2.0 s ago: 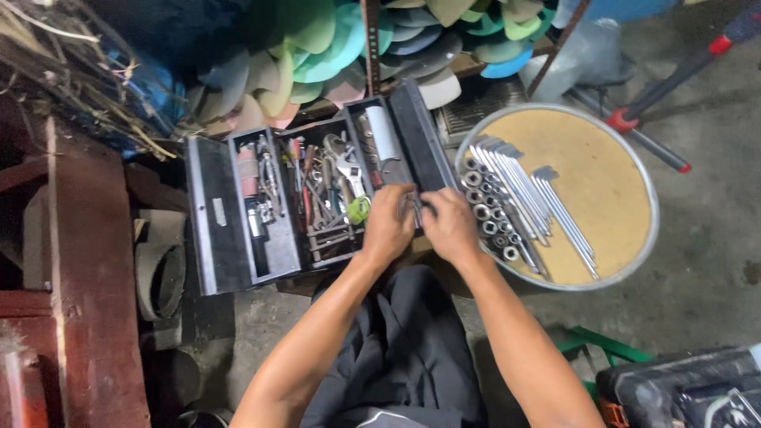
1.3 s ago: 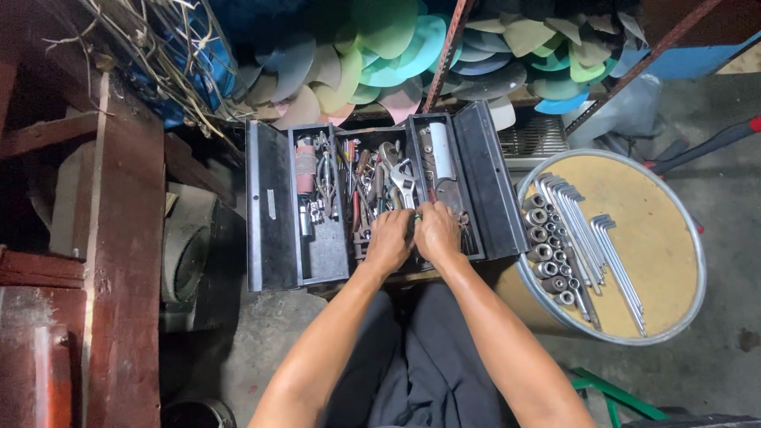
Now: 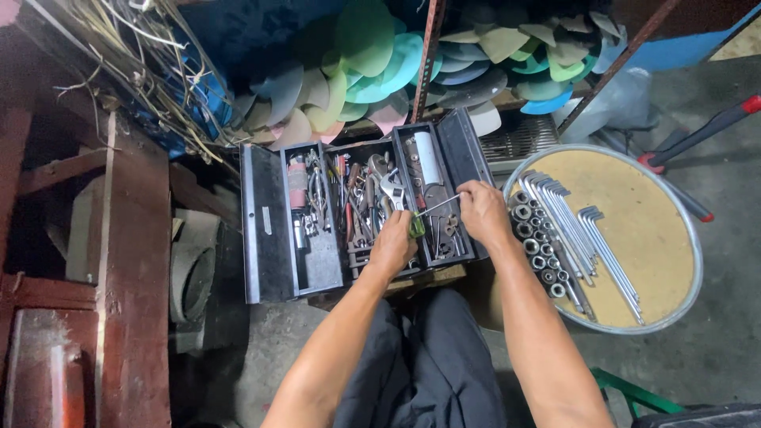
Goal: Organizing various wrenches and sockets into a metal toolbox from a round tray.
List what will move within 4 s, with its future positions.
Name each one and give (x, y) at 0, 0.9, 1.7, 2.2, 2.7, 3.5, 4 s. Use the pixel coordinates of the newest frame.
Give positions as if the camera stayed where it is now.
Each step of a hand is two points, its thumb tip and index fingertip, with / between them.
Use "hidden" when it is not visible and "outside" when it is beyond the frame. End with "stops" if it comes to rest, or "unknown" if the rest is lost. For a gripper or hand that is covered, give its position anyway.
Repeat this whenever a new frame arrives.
small silver hex key: (439, 204) (448, 206) (530, 252) (618, 278) (608, 270) hidden hidden
green plastic hex key holder: (416, 226) hidden (413, 244) stops
left hand: (410, 243)/(410, 221) (442, 215)/(445, 209) (526, 235)/(523, 241) (600, 254)/(604, 251) (598, 288)/(606, 268) (597, 270)/(599, 254) (587, 273)/(591, 267)
right hand: (466, 196)/(458, 193) (458, 201)/(449, 200) (538, 268)/(534, 256) (629, 300)/(623, 289) (624, 287)/(611, 278) (603, 288)/(602, 271) (588, 277)/(596, 263)

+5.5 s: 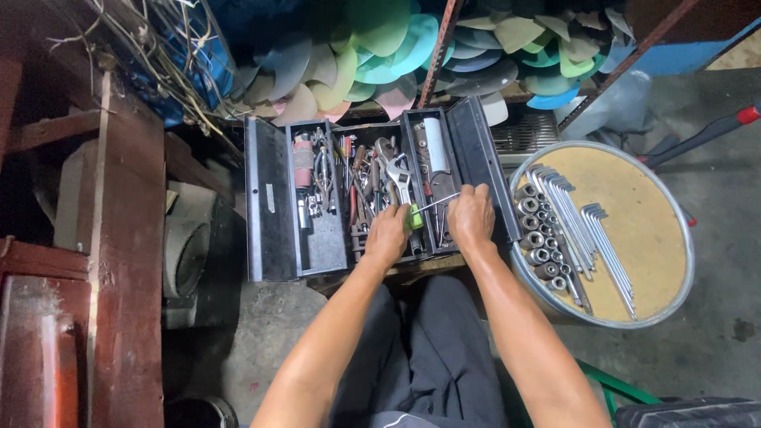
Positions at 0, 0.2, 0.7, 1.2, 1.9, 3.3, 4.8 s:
small silver hex key: (436, 202) (466, 187) (481, 208) (570, 260) (631, 283) hidden hidden
green plastic hex key holder: (414, 218) (416, 215) (407, 222) (407, 222) (407, 222) (407, 222) (402, 205)
left hand: (409, 233)/(406, 206) (410, 231)/(408, 204) (476, 220)/(475, 211) (565, 248)/(557, 246) (622, 299)/(625, 285) (610, 258)/(614, 245) (403, 217)/(399, 193)
right hand: (459, 202)/(461, 196) (488, 180)/(494, 173) (497, 208)/(484, 199) (573, 279)/(576, 270) (640, 302)/(633, 292) (608, 261)/(616, 261) (418, 208)/(398, 194)

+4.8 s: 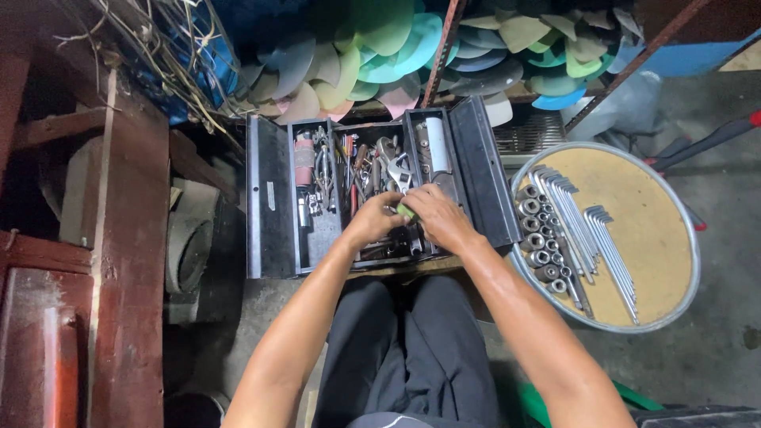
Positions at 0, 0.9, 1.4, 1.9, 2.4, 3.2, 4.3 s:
green plastic hex key holder: (405, 212) (470, 266) (537, 286) (613, 321) (634, 329) (646, 292) (623, 261)
left hand: (406, 224)/(403, 200) (479, 296)/(462, 267) (536, 302)/(538, 280) (607, 319)/(609, 307) (636, 332)/(638, 322) (627, 297)/(641, 282) (610, 301)/(609, 288)
right hand: (422, 215)/(402, 200) (476, 285)/(486, 246) (538, 308)/(555, 279) (644, 332)/(635, 312) (648, 335)/(653, 322) (635, 306)/(665, 296) (620, 274)/(640, 261)

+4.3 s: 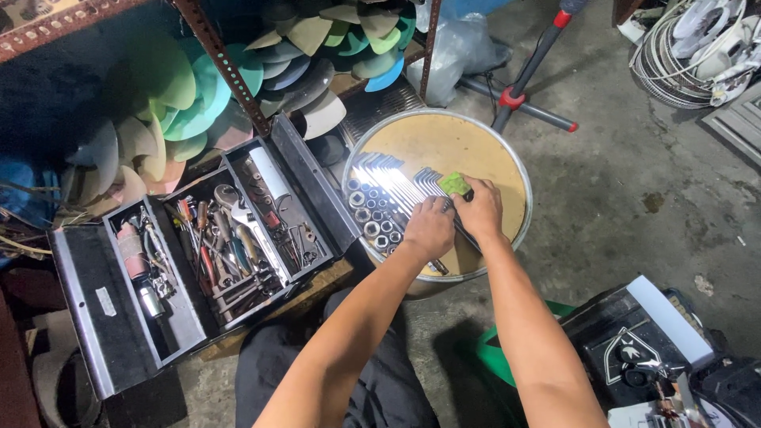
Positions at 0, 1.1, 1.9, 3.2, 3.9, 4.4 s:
green plastic hex key holder: (454, 184) (476, 207) (452, 180) (450, 159) stops
left hand: (449, 226)/(449, 214) (447, 226)/(451, 208) (444, 228)/(450, 212) outside (60, 358)/(89, 345) (158, 239)/(172, 235)
right hand: (453, 197)/(464, 178) (475, 220)/(486, 200) (450, 192)/(459, 174) (313, 250)/(315, 235) (227, 280)/(225, 265) (204, 241)/(202, 232)

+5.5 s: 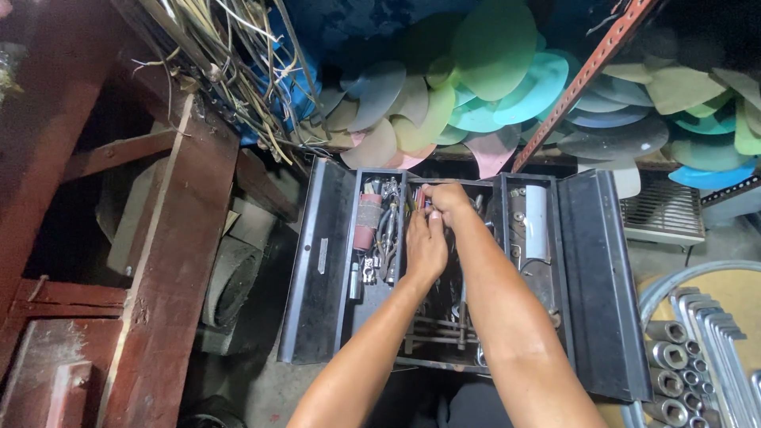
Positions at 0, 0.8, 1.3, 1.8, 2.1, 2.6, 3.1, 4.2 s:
hex key set in yellow holder: hidden (428, 210) (449, 212) (456, 207) (469, 197) (495, 206) (481, 251) (467, 266)
hex key set in blue holder: hidden (435, 211) (457, 213) (471, 212) (483, 203) (514, 216) (502, 249) (488, 251)
left hand: (436, 211)/(425, 209) (439, 222)/(428, 214) (448, 233)/(440, 201) (455, 227)/(445, 204) (472, 215)/(458, 193) (505, 230)/(485, 203) (480, 265)/(483, 252) (456, 252)/(458, 243)
right hand: (423, 188)/(425, 191) (445, 196)/(440, 196) (475, 204)/(471, 206) (485, 204)/(480, 203) (499, 192)/(495, 187) (525, 196)/(526, 185) (509, 256)/(511, 239) (493, 252)/(494, 234)

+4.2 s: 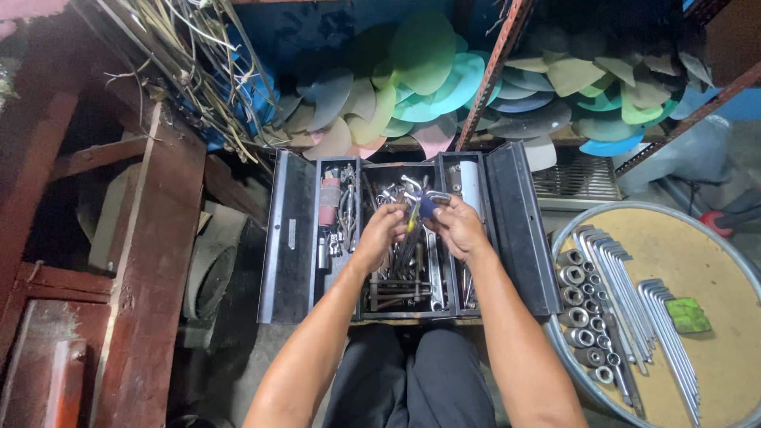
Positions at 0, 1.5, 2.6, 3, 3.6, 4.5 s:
hex key set in yellow holder: (411, 222) (452, 231) (454, 245) (448, 250) (426, 233) (426, 233)
hex key set in blue holder: (427, 207) (433, 214) (443, 225) (440, 230) (422, 224) (422, 224)
long silver hex key: hidden hidden (495, 191) (507, 188) (547, 241) (626, 396)
left hand: (402, 211)/(405, 206) (445, 233)/(425, 206) (455, 239)/(443, 210) (449, 245)/(435, 216) (527, 251)/(524, 238) (625, 402)/(620, 384)
right hand: (434, 210)/(434, 195) (449, 214)/(446, 199) (533, 149)/(533, 141) (559, 143)/(562, 134) (581, 203)/(577, 196) (653, 401)/(649, 378)

